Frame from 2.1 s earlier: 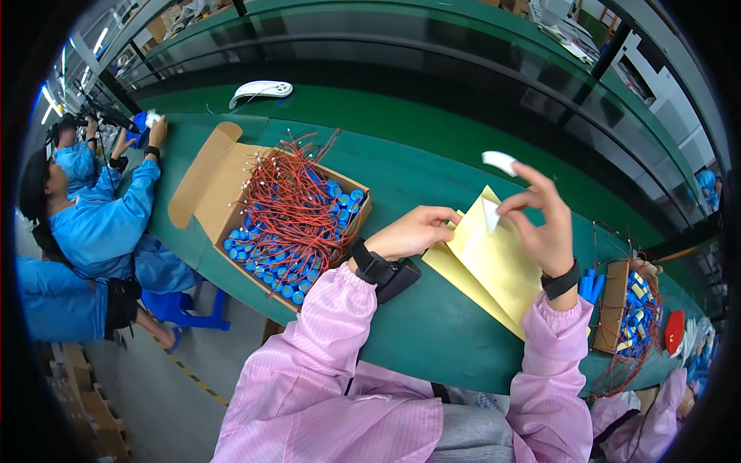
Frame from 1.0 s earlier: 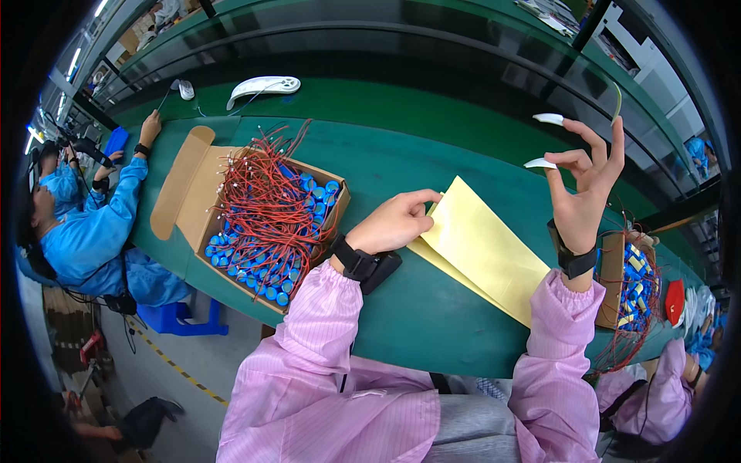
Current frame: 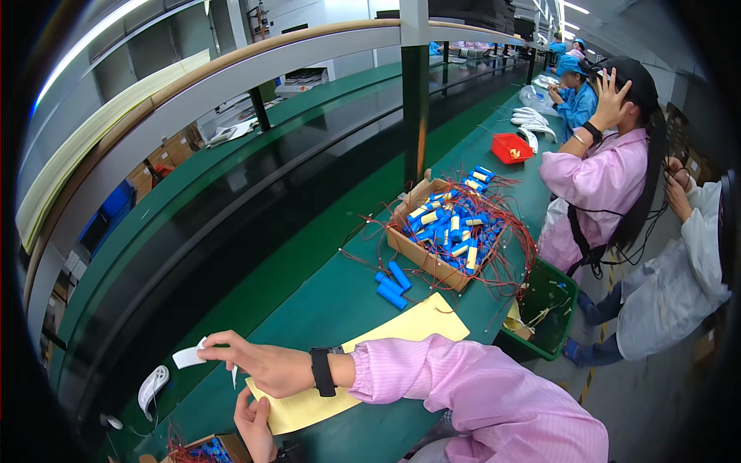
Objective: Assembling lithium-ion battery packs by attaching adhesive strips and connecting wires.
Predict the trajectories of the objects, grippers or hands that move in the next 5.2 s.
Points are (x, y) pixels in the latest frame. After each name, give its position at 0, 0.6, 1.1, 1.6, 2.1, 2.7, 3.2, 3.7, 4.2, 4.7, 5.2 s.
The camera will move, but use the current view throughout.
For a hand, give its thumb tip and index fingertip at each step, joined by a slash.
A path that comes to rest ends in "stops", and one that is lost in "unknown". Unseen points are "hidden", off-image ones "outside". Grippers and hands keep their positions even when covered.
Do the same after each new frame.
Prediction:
yellow adhesive backing sheets: (353, 365) (352, 372) (347, 381) (354, 381) stops
yellow and white adhesive strip: hidden (263, 375) (257, 389) (252, 409) (261, 412) (321, 247) (363, 246) (358, 272) (345, 327) (368, 283) (329, 337)
yellow and white adhesive strip: (234, 375) (247, 357) (240, 381) (237, 405) (246, 404) (337, 221) (377, 229) (373, 254) (350, 301) (378, 263) (332, 312)
yellow and white adhesive strip: (189, 358) (208, 321) (189, 347) (188, 362) (191, 373) (295, 267) (399, 174) (379, 195) (338, 243) (375, 214) (318, 266)
yellow and white adhesive strip: (203, 344) (201, 300) (197, 346) (197, 363) (198, 371) (317, 259) (426, 165) (413, 178) (364, 219) (406, 200) (338, 244)
blue battery with wires: (391, 297) (391, 297) (391, 297) (391, 297) (391, 297) (391, 297) (379, 292) (337, 318) (321, 337) (196, 397) (287, 381)
left hand: (265, 399)/(254, 383) (275, 396)/(268, 379) (265, 396)/(270, 389) (251, 388)/(276, 390) (270, 392)/(287, 400) (250, 401)/(230, 391) (387, 302)/(363, 301) (332, 329)/(327, 317) (344, 339)/(325, 333) (188, 417)/(183, 391) (303, 383)/(291, 365)
right hand: (255, 377)/(203, 352) (271, 361)/(215, 299) (267, 372)/(203, 350) (263, 394)/(201, 372) (267, 389)/(202, 381) (341, 242)/(409, 116) (375, 248)/(425, 178) (373, 271)/(413, 190) (355, 324)/(371, 229) (371, 290)/(409, 212) (331, 340)/(352, 250)

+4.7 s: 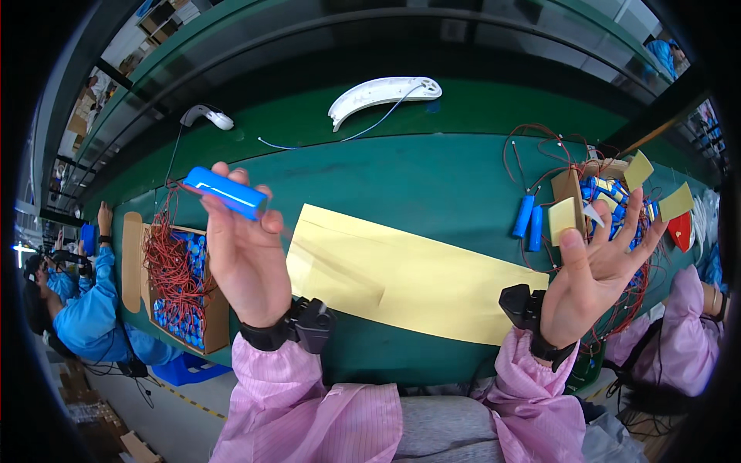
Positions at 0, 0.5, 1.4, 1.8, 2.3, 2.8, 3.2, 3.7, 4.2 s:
yellow and white adhesive strip: (563, 220) (471, 232) (320, 253) (289, 251) (246, 238) (224, 252) (230, 231) (238, 201) (249, 171)
yellow and white adhesive strip: (593, 214) (505, 211) (348, 235) (308, 230) (265, 201) (225, 217) (222, 227) (256, 203) hidden
yellow and white adhesive strip: (638, 170) (544, 148) (377, 157) (330, 158) (306, 144) (254, 163) (249, 166) (303, 141) (224, 249)
yellow and white adhesive strip: (675, 203) (598, 156) (429, 149) (367, 149) (317, 147) (254, 188) (248, 191) (331, 147) (205, 347)
blue battery with wires: (226, 193) (380, 246) (300, 253) (260, 251) (227, 238) (201, 249) (224, 256) (235, 245) (228, 184)
left hand: (197, 209)/(218, 167) (391, 256)/(389, 217) (327, 270)/(316, 243) (298, 267)/(290, 242) (229, 227)/(258, 211) (239, 248)/(254, 247) (256, 256)/(264, 251) (242, 240)/(265, 249) (244, 185)/(240, 158)
right hand: (566, 233)/(654, 205) (478, 241)/(586, 173) (335, 262)/(438, 167) (299, 260)/(382, 164) (253, 253)/(316, 173) (235, 253)/(245, 198) (246, 249)/(242, 200) (269, 227)/(327, 168) (229, 289)/(198, 324)

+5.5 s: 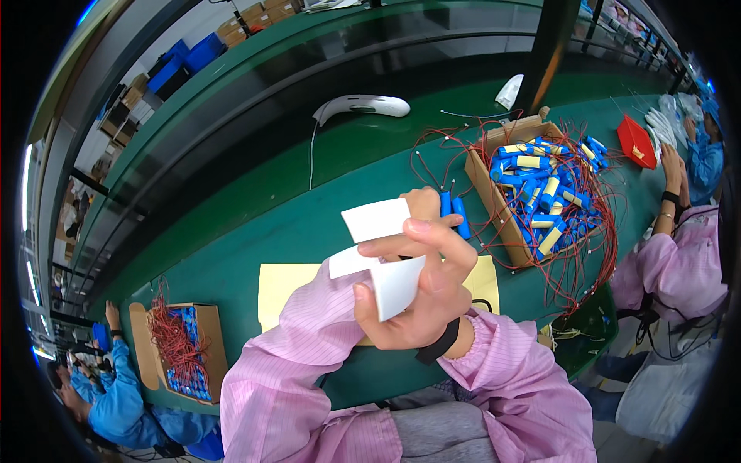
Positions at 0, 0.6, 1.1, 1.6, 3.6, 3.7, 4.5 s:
yellow and white adhesive strip: (351, 262) (359, 245) (358, 258) (351, 259) (279, 299) (279, 299) (303, 297)
yellow and white adhesive strip: (376, 220) (362, 177) (355, 208) (351, 212) (397, 134) (393, 134) (315, 228)
yellow and white adhesive strip: (396, 286) (406, 142) (381, 171) (373, 175) (415, 128) (416, 131) (340, 181)
blue battery with wires: (446, 206) (334, 242) (339, 266) (336, 265) (272, 295) (273, 294) (298, 293)
blue battery with wires: (461, 218) hidden hidden hidden (400, 220) (391, 223) (329, 297)
left hand: (451, 225)/(430, 219) (342, 254)/(335, 227) (353, 275)/(334, 266) (357, 277)/(329, 268) (253, 279)/(279, 283) (255, 279)/(280, 283) (336, 291)/(313, 283)
right hand: (372, 284)/(390, 269) (371, 244)/(422, 157) (362, 258)/(399, 182) (357, 257)/(392, 185) (421, 217)/(415, 141) (410, 224)/(411, 145) (342, 282)/(351, 194)

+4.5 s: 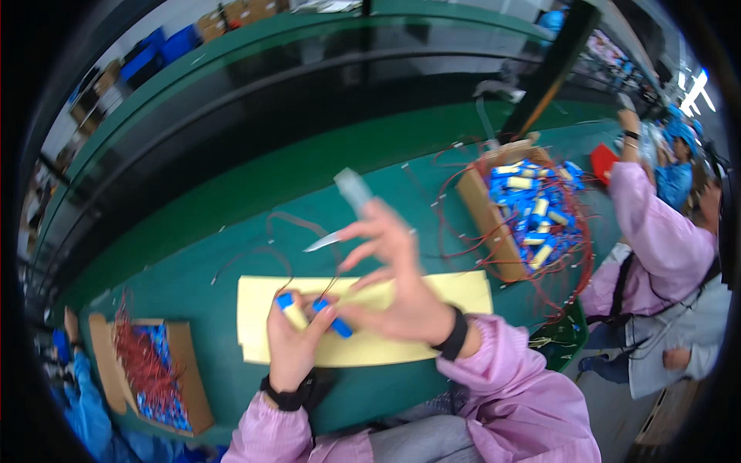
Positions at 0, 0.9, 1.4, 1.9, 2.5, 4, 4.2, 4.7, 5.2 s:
yellow and white adhesive strip: (295, 315) (274, 310) (276, 314) hidden hidden hidden hidden hidden hidden
yellow and white adhesive strip: (323, 242) (341, 292) (340, 298) (347, 337) (357, 381) hidden hidden hidden hidden
yellow and white adhesive strip: (353, 191) (350, 224) (352, 236) (343, 222) (321, 241) (286, 270) (295, 255) (290, 269) (290, 270)
blue battery with wires: (292, 311) (271, 306) (272, 310) (270, 321) (293, 330) (286, 328) stops
blue battery with wires: (332, 317) (317, 301) (322, 302) (317, 307) (356, 383) (322, 317) (318, 318) stops
left hand: (332, 308)/(305, 300) (310, 295)/(287, 294) (314, 300)/(288, 299) (319, 312)/(290, 319) (321, 328)/(309, 334) (316, 324)/(316, 315) (312, 327)/(309, 316) (313, 325)/(298, 290) (310, 326)/(295, 293)
right hand: (348, 300)/(368, 207) (350, 292)/(365, 232) (345, 297)/(361, 241) (342, 316)/(363, 232) (349, 299)/(344, 251) (326, 317)/(310, 262) (322, 317)/(315, 257) (319, 317)/(311, 262) (313, 319)/(309, 264)

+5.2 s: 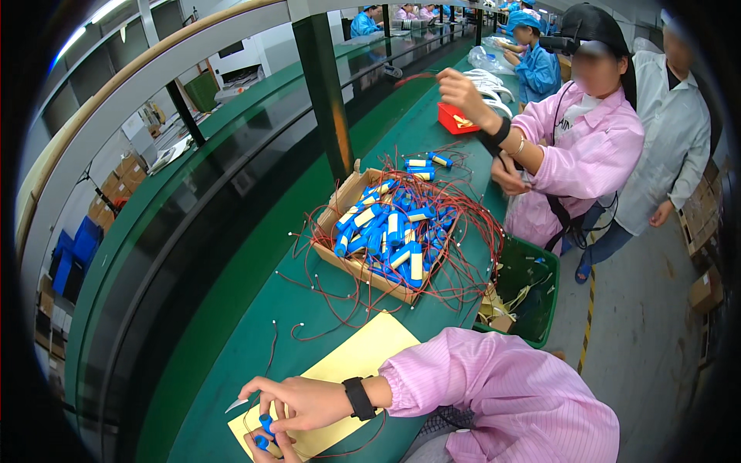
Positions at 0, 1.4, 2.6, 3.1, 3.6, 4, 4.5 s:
yellow and white adhesive strip: (236, 405) (235, 405) (233, 383) (233, 380) (228, 363) (224, 348) (229, 364)
blue battery with wires: (266, 444) (268, 446) (265, 442) (260, 445) (258, 441) (245, 438) (302, 425)
blue battery with wires: (269, 426) (271, 425) (267, 419) (263, 420) (266, 439) (253, 420) (274, 439)
left hand: (282, 433)/(258, 417) (284, 432)/(265, 423) (278, 431)/(264, 419) (271, 432)/(260, 421) (258, 431)/(270, 430) (255, 438)/(233, 419) (309, 420)/(283, 407)
right hand: (274, 428)/(247, 394) (271, 426)/(246, 395) (265, 418)/(244, 376) (265, 415)/(245, 373) (280, 430)/(246, 423) (262, 402)/(244, 340) (278, 426)/(245, 367)

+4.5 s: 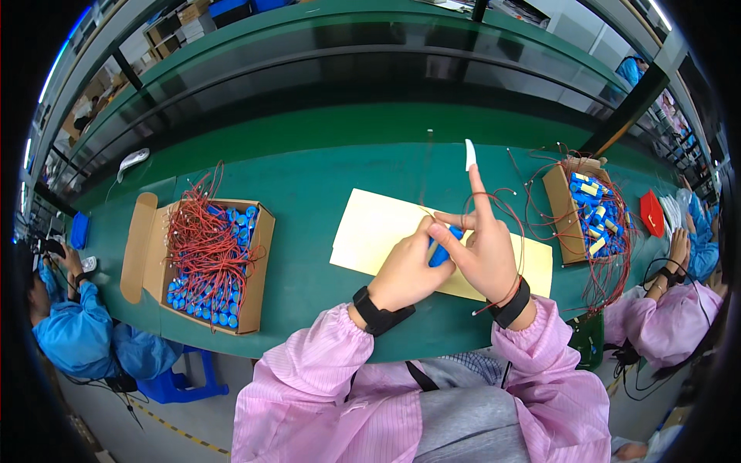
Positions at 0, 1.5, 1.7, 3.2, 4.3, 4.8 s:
yellow and white adhesive strip: (470, 154) hidden hidden (478, 144) (481, 138) (445, 159)
blue battery with wires: hidden hidden hidden (287, 148) (468, 196) (425, 213)
left hand: (454, 255)/(443, 225) (257, 278)/(259, 267) (220, 274)/(219, 264) (273, 171)/(267, 172) (348, 267)/(349, 251) (428, 224)/(424, 204)
right hand: (436, 232)/(472, 169) (607, 134)/(620, 120) (626, 162)/(630, 141) (474, 201)/(490, 156) (477, 180)/(487, 153) (434, 214)/(461, 166)

